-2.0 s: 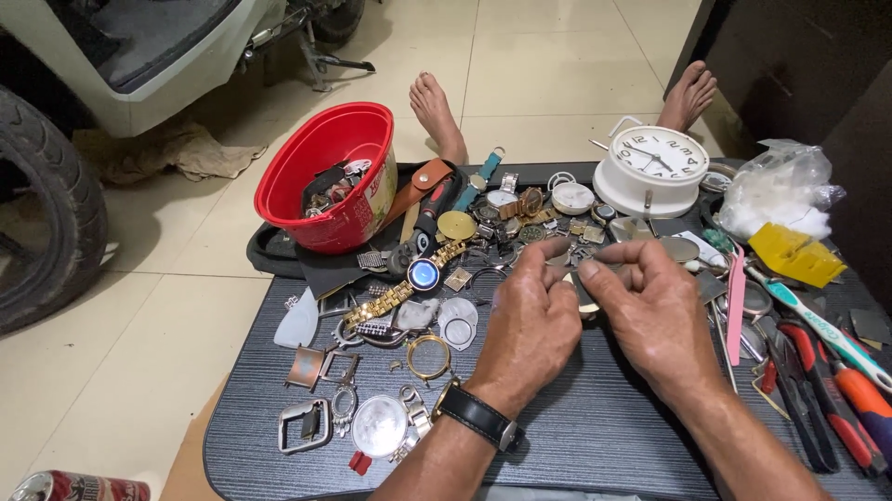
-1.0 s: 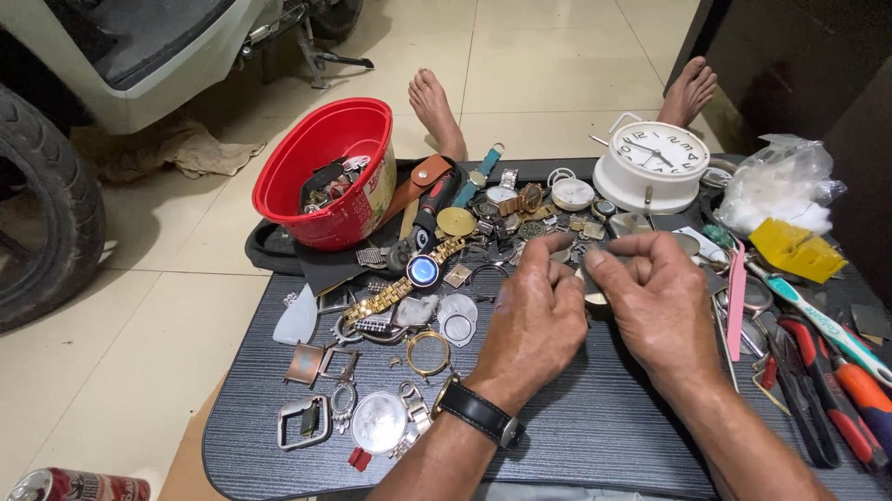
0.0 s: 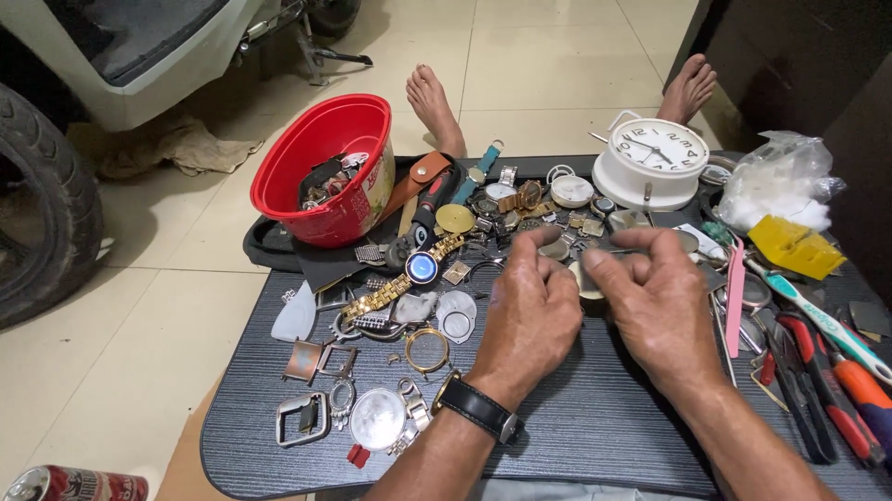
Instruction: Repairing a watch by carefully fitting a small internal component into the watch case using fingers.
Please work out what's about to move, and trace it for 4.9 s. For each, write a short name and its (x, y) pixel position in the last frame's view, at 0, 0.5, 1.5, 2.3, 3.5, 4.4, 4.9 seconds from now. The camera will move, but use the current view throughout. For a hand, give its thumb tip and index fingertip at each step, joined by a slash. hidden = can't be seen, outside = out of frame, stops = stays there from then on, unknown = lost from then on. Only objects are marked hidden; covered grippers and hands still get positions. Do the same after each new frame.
left hand: (556, 281)/(550, 232) (550, 275)/(550, 230) (572, 292)/(553, 226) (567, 281)/(556, 235) (563, 275)/(563, 236) (583, 297)/(564, 224) (583, 299)/(558, 218)
right hand: (596, 257)/(618, 239) (591, 264)/(595, 257) (603, 265)/(595, 246) (598, 261)/(612, 241) (606, 260)/(623, 242) (587, 256)/(604, 251) (585, 255)/(605, 248)

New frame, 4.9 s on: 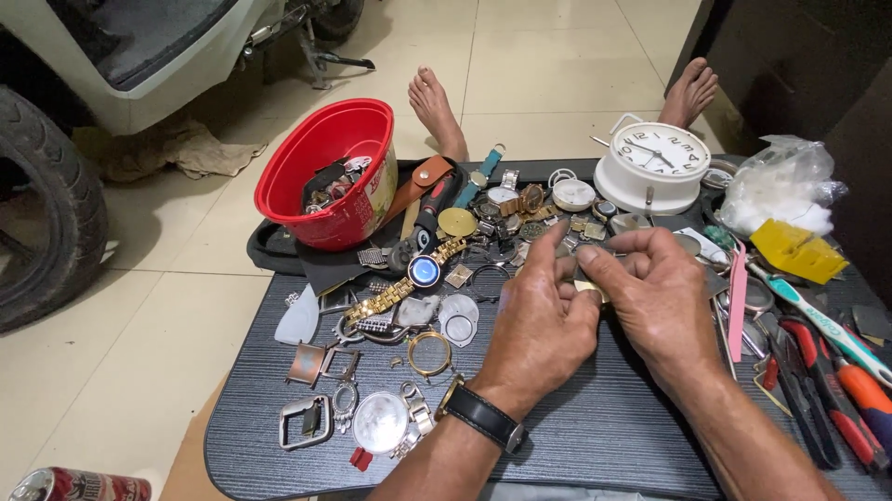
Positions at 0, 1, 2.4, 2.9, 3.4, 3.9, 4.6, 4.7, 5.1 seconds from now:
round cream watch dial: (588, 288) (590, 282) (580, 269) (586, 275) (596, 291) (592, 285) (596, 288) (585, 279) (599, 292)
left hand: (585, 302)/(560, 221) (572, 276)/(576, 256) (573, 277)/(570, 261) (573, 272)/(578, 267) (576, 283)/(586, 281) (572, 283)/(577, 271) (570, 286)/(585, 262) (568, 274)/(560, 236) (579, 286)/(592, 272)
right hand: (588, 258)/(607, 251) (604, 270)/(610, 251) (601, 285)/(597, 249) (599, 282)/(599, 249) (605, 278)/(609, 243) (603, 275)/(612, 249) (607, 270)/(605, 249) (595, 278)/(600, 262) (607, 267)/(621, 265)

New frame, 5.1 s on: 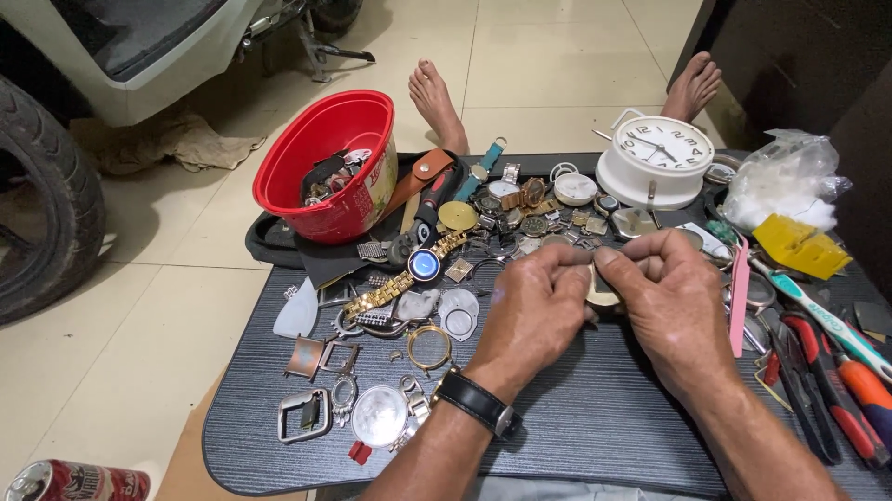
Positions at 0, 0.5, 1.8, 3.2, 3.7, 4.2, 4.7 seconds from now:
round cream watch dial: (598, 285) (590, 276) (598, 277) (596, 280) (584, 269) stops
left hand: (578, 279)/(591, 265) (575, 274)/(585, 256) (571, 269)/(580, 252) (570, 272)/(582, 255) (555, 265)/(569, 252) stops
right hand: (605, 260)/(620, 258) (603, 264)/(616, 238) (607, 255)/(619, 231) (605, 261)/(617, 235) (592, 274)/(607, 243) (590, 277)/(604, 245) (583, 273)/(603, 246)

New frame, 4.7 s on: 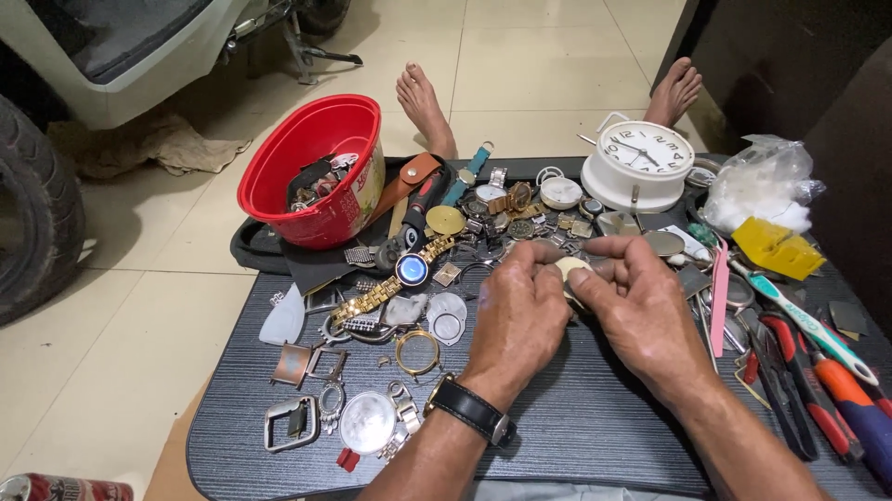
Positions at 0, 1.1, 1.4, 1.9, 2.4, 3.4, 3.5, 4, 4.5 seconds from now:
round cream watch dial: (571, 273) (575, 279) (579, 277) (587, 284) (586, 283) (570, 273) (565, 265) (571, 272) (577, 280)
left hand: (542, 272)/(557, 259) (551, 271)/(554, 244) (560, 280)/(564, 264) (567, 285)/(576, 263) (565, 283)/(573, 271) (545, 276)/(560, 254) (538, 274)/(556, 250) (541, 268)/(552, 247) (556, 272)/(569, 268)
right hand: (571, 278)/(590, 250) (587, 259)/(602, 244) (595, 257)/(611, 242) (599, 254)/(612, 239) (599, 254)/(611, 241) (582, 265)/(590, 258) (575, 270)/(588, 260) (570, 273)/(589, 247) (581, 265)/(600, 243)

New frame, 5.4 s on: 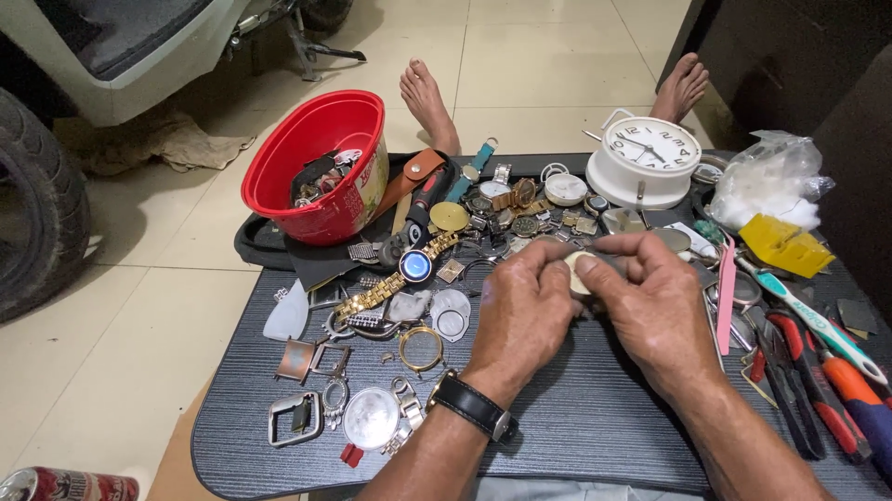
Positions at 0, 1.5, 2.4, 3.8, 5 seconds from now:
round cream watch dial: (578, 271) (584, 283) (586, 294) (575, 263) (581, 272)
small dark gray sandpaper piece: (596, 259) hidden (597, 260) hidden (590, 288)
left hand: (551, 267)/(575, 257) (558, 275)/(567, 250) (570, 268)/(587, 271) (542, 264)/(556, 254) (562, 276)/(571, 263)

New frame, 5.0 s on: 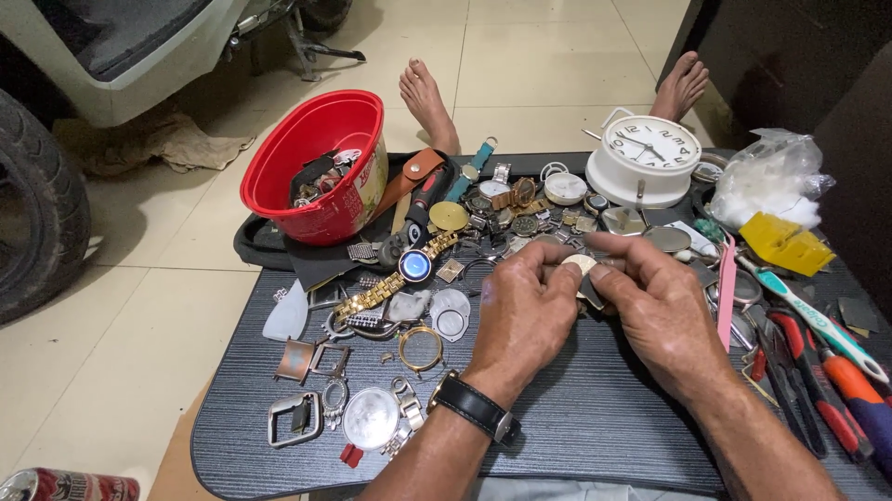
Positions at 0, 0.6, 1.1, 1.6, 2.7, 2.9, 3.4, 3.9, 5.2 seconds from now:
round cream watch dial: (581, 270) (578, 272) (584, 266) (592, 269) (584, 285) (583, 282) (590, 291) (585, 268) (585, 290)
small dark gray sandpaper piece: (591, 287) (588, 275) (586, 273) hidden hidden hidden hidden (596, 269) (596, 258)
left hand: (563, 274)/(572, 261) (565, 277)/(574, 260) (564, 275)/(568, 251) (566, 259)/(564, 251) (559, 253)/(565, 254) (561, 267)/(565, 251) (572, 261)/(569, 251) (557, 262)/(566, 250) (568, 245)/(579, 255)
right hand: (598, 272)/(591, 238) (592, 282)/(583, 249) (589, 290)/(594, 245) (583, 288)/(598, 243) (597, 278)/(580, 259) (592, 271)/(581, 256) (588, 255)/(602, 248) (574, 275)/(598, 256) (583, 271)/(613, 240)

